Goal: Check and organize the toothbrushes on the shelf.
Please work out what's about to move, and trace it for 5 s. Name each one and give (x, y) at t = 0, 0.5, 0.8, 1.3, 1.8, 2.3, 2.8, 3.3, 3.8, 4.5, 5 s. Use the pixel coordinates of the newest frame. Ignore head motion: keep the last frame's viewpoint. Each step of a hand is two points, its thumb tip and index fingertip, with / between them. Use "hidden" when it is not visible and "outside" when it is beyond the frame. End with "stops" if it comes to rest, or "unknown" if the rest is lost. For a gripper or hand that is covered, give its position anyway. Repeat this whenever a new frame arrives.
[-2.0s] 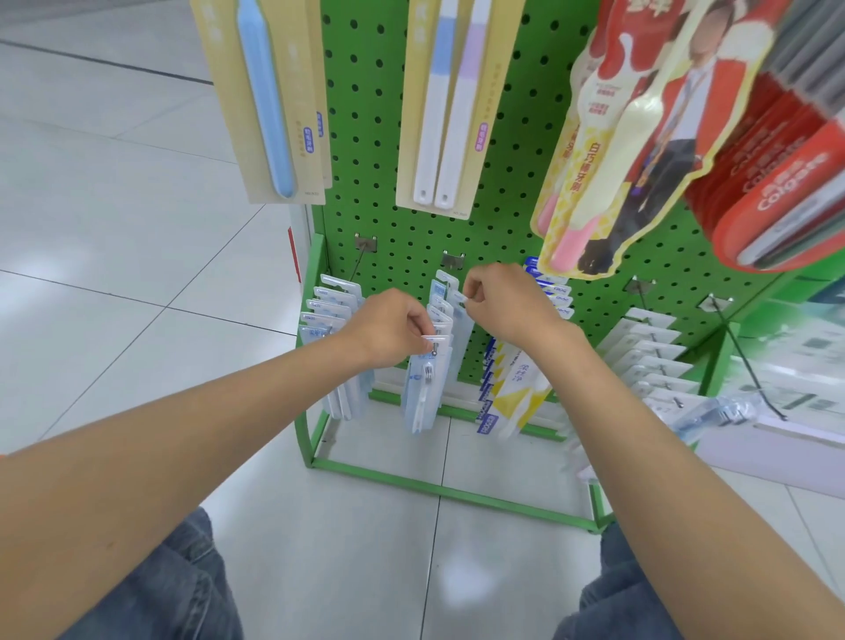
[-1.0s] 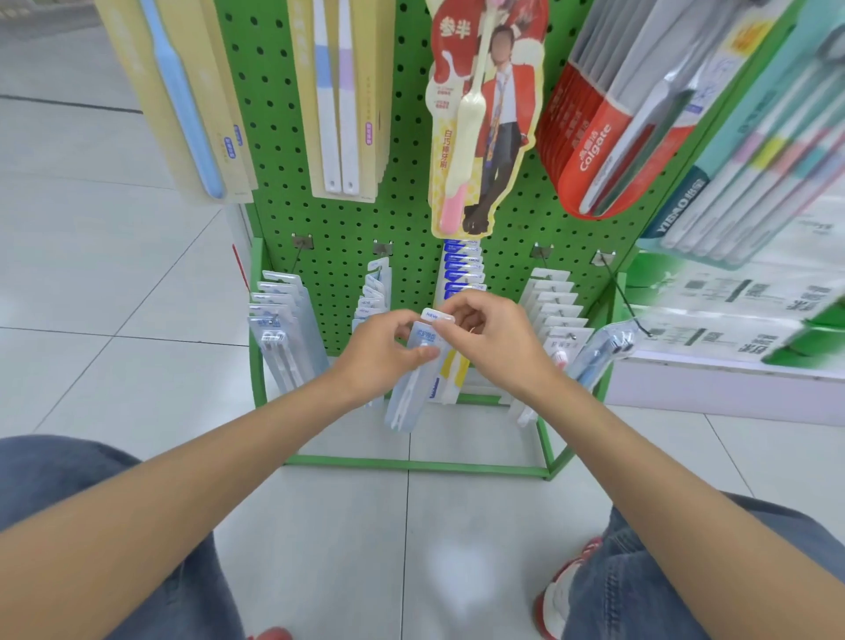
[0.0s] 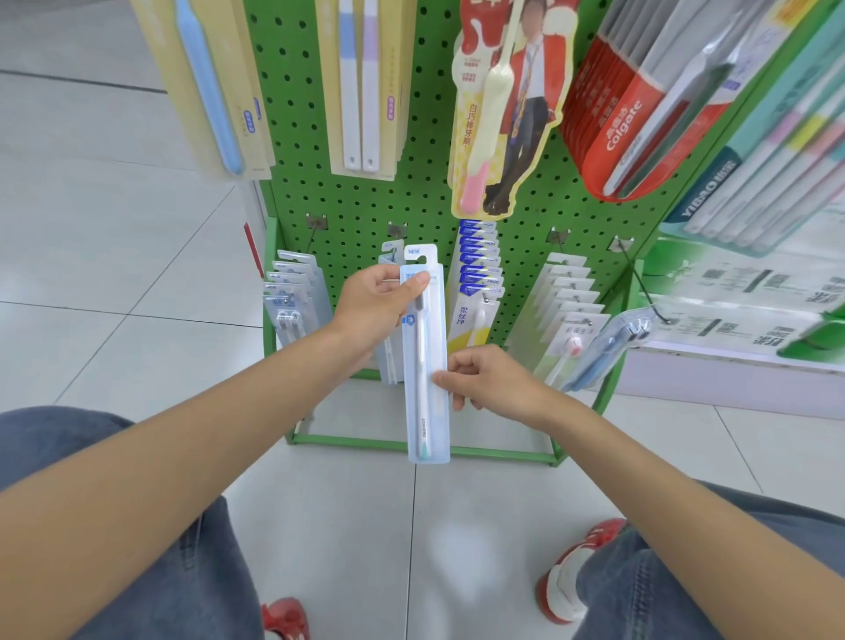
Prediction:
light blue toothbrush pack: (425, 356) (417, 340) (426, 328) (423, 331) (431, 351) (435, 348) (435, 327) (421, 333) (430, 337) (422, 301) (411, 298)
left hand: (426, 272)/(422, 277) (401, 249)/(394, 257) (438, 277)/(408, 247) (411, 281)/(419, 259) (428, 303)/(442, 286) (426, 300)/(437, 281) (436, 289)/(413, 266) (430, 292)/(425, 285) (449, 310)/(450, 296) (385, 295)/(376, 281) (386, 295)/(377, 287)
right hand: (432, 376)/(445, 393) (434, 447)/(429, 442) (444, 431)/(433, 425) (431, 429)/(443, 418) (453, 327)/(458, 334) (460, 299)/(462, 297) (446, 349)/(428, 344) (449, 320)/(443, 300) (462, 272)/(455, 265) (432, 241)/(428, 247) (418, 256)/(418, 257)

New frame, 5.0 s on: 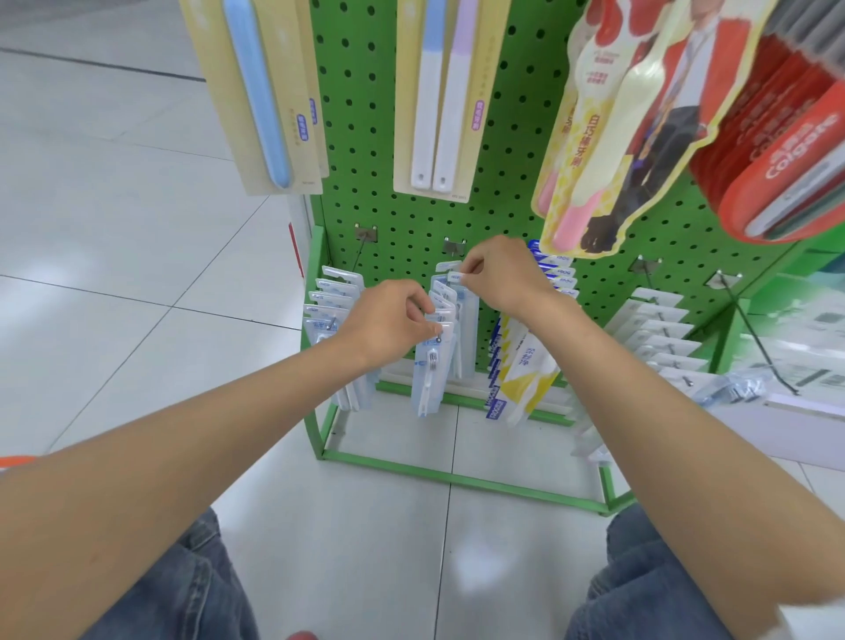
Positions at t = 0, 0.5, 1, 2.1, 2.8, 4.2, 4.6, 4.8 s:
light blue toothbrush pack: (466, 327) (451, 317) hidden hidden hidden hidden hidden hidden
light blue toothbrush pack: hidden hidden (449, 312) (506, 395) (503, 392) (464, 371) (465, 377) (466, 381)
left hand: (441, 327)/(431, 316) (447, 329)/(432, 310) (448, 335)/(434, 313) (518, 373)/(516, 362) (496, 320)/(493, 304) (455, 315)/(469, 275) (453, 314)/(470, 291) (454, 321)/(478, 300)
right hand: (478, 280)/(478, 281) (472, 260)/(460, 259) (466, 264)/(456, 264) (548, 326)/(535, 316) (508, 366)/(508, 376) (467, 493)/(469, 456) (471, 494)/(476, 473) (467, 478)/(483, 480)

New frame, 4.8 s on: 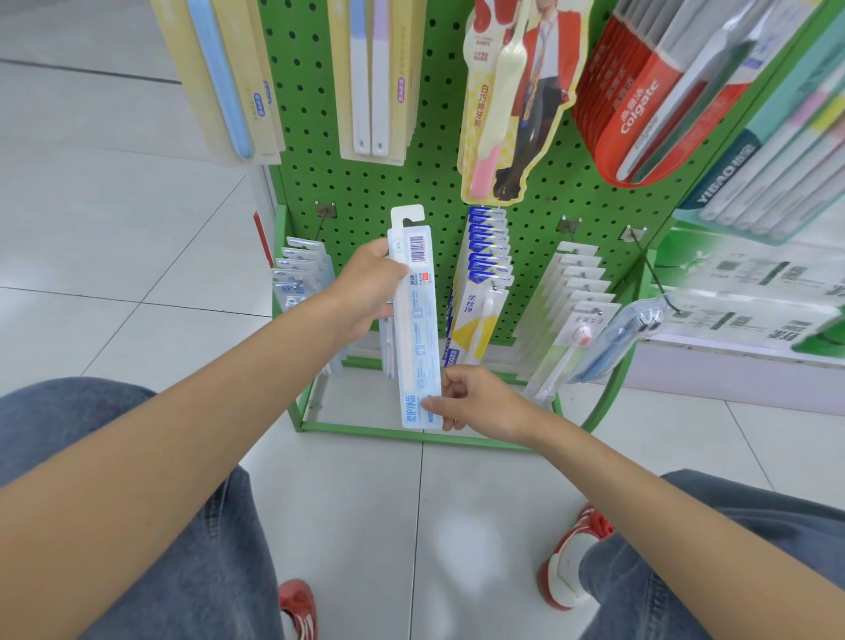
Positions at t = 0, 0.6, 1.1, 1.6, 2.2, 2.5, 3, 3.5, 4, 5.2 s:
light blue toothbrush pack: (416, 322) (431, 348) (436, 342) (443, 329) (443, 319) (434, 292) (423, 279) (424, 267) (420, 277) hidden
left hand: (401, 270)/(420, 251) (430, 295)/(454, 273) (431, 284)/(454, 273) (443, 275)/(447, 267) (441, 289)/(429, 258) (397, 290)/(381, 282) (397, 285)/(390, 291) (398, 288)/(395, 293) (398, 287)/(396, 293) (473, 281)/(470, 272)
right hand: (423, 404)/(438, 408) (447, 301)/(459, 338) (453, 296)/(450, 275) (457, 303)/(435, 313) (466, 261)/(458, 229) (452, 237)/(449, 228) (441, 226)/(444, 235) (436, 222)/(428, 229) (432, 229)/(420, 240) (534, 282)/(520, 265)

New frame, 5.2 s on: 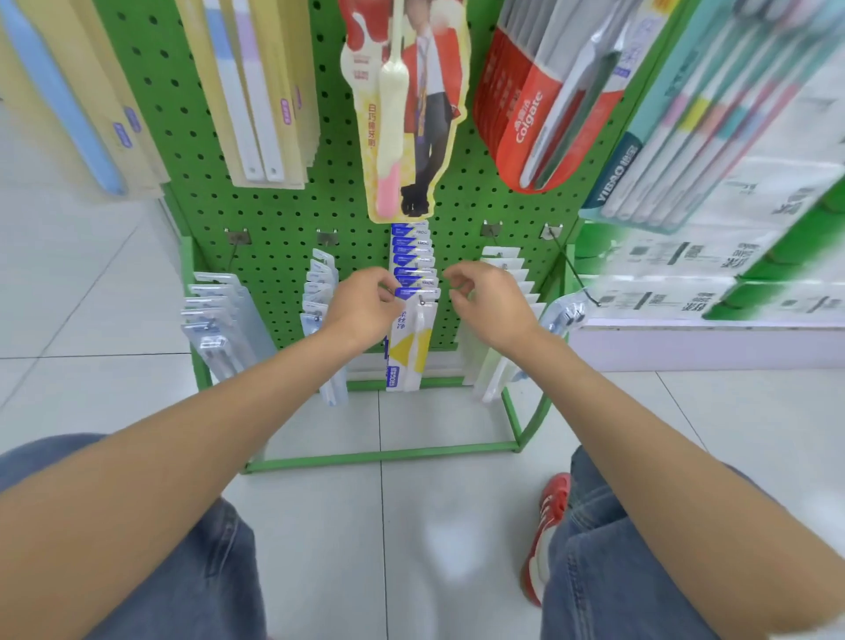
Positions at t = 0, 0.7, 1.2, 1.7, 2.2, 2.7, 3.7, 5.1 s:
yellow and white FROG toothbrush pack: (411, 340) (384, 340) (402, 388) (360, 354) (357, 350) (346, 353) (376, 396) (417, 347)
left hand: (400, 298)/(396, 288) (369, 285)/(373, 292) (389, 313)/(391, 315) (323, 288)/(327, 291) (319, 252)/(329, 281) (318, 301)/(320, 268) (366, 337)/(386, 311) (399, 310)/(417, 305)
right hand: (460, 292)/(446, 275) (452, 306)/(441, 295) (398, 328)/(421, 350) (392, 432)/(387, 419) (410, 437)/(421, 445) (374, 452)/(372, 430) (414, 322)/(408, 298) (452, 298)/(434, 277)

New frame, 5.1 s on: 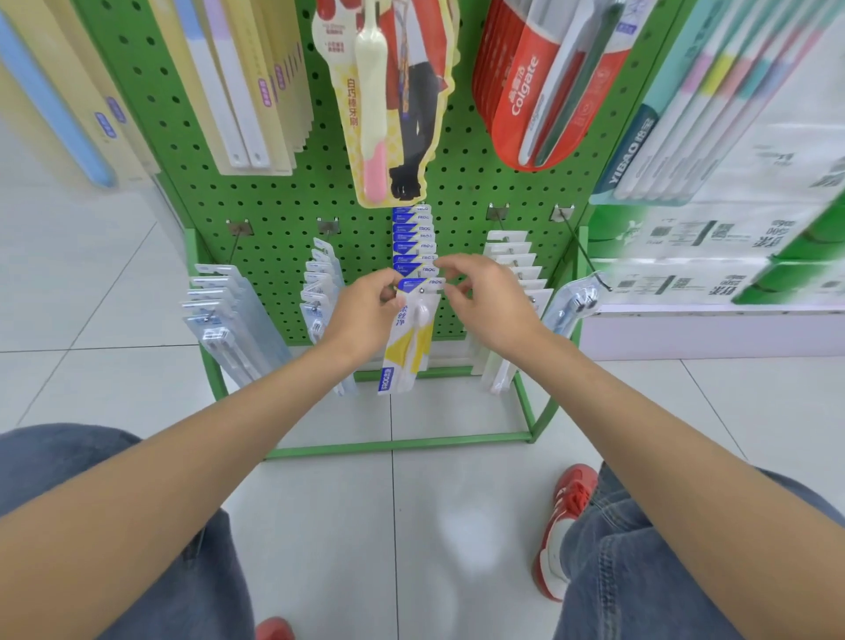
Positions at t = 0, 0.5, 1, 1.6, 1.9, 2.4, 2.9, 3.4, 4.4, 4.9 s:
yellow and white FROG toothbrush pack: (409, 337) (411, 328) (400, 333) (365, 353) stops
yellow and white FROG toothbrush pack: (425, 335) (406, 286) (357, 326) (348, 394) (344, 409) (320, 367) (308, 355) (315, 357) (322, 406) (335, 400)
left hand: (398, 299)/(416, 293) (394, 278)/(405, 275) (356, 279)/(365, 278) (360, 304)/(369, 304) (377, 318)/(385, 310) (299, 269)/(301, 265) (310, 264)/(320, 252) (324, 309)/(329, 269) (353, 307)/(366, 298) (359, 302)/(372, 291)
right hand: (452, 285)/(434, 263) (436, 285)/(425, 290) (446, 289)/(433, 275) (387, 315)/(380, 316) (388, 310)/(377, 331) (388, 406)/(376, 413) (386, 435)/(363, 407) (366, 448)/(370, 354) (364, 343)/(393, 381) (394, 311)/(397, 303)

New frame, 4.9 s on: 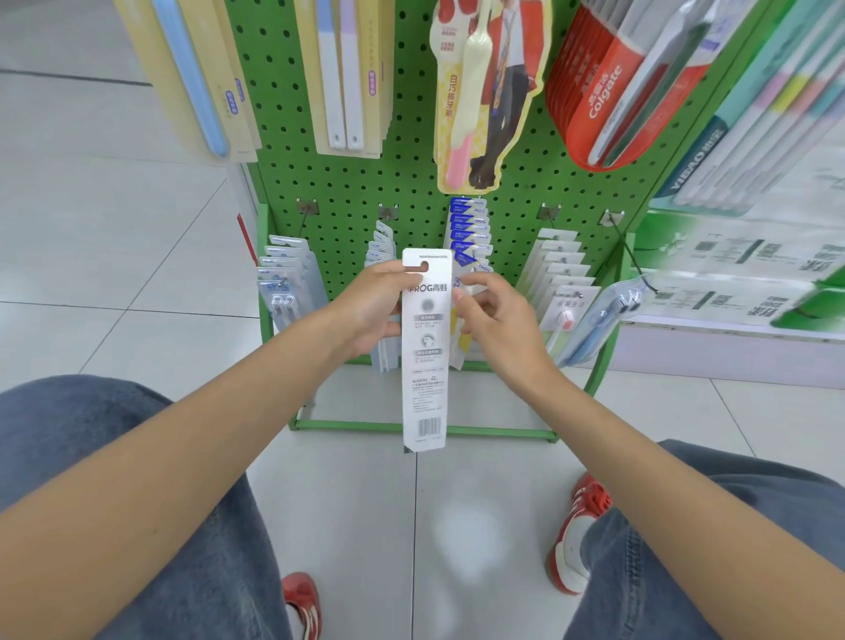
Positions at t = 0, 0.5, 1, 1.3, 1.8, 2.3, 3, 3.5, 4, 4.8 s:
yellow and white FROG toothbrush pack: (461, 330) (461, 330) (466, 302) (467, 302) (467, 309) (459, 314) (463, 305) (460, 311) (472, 308) (471, 340)
yellow and white FROG toothbrush pack: (425, 350) (440, 344) (416, 312) (419, 296) (431, 298) (434, 298) hidden hidden hidden hidden
yellow and white FROG toothbrush pack: hidden hidden hidden hidden hidden hidden hidden (442, 293) (419, 304) (431, 351)
left hand: (422, 280)/(435, 271) (437, 291)/(439, 262) (409, 246)/(418, 245) (415, 245)/(423, 244) (426, 255)/(436, 254) (439, 259)/(452, 258) (442, 236)/(448, 241) (455, 247)/(458, 247) (407, 251)/(412, 253) (423, 286)/(426, 285)
right hand: (455, 291)/(456, 285) (451, 329)/(439, 330) (506, 264)/(490, 259) (494, 264)/(477, 259) (496, 267)/(481, 269) (492, 268)/(478, 271) (487, 268)/(485, 269) (479, 268)/(476, 269) (504, 262)/(488, 254) (443, 273)/(438, 297)

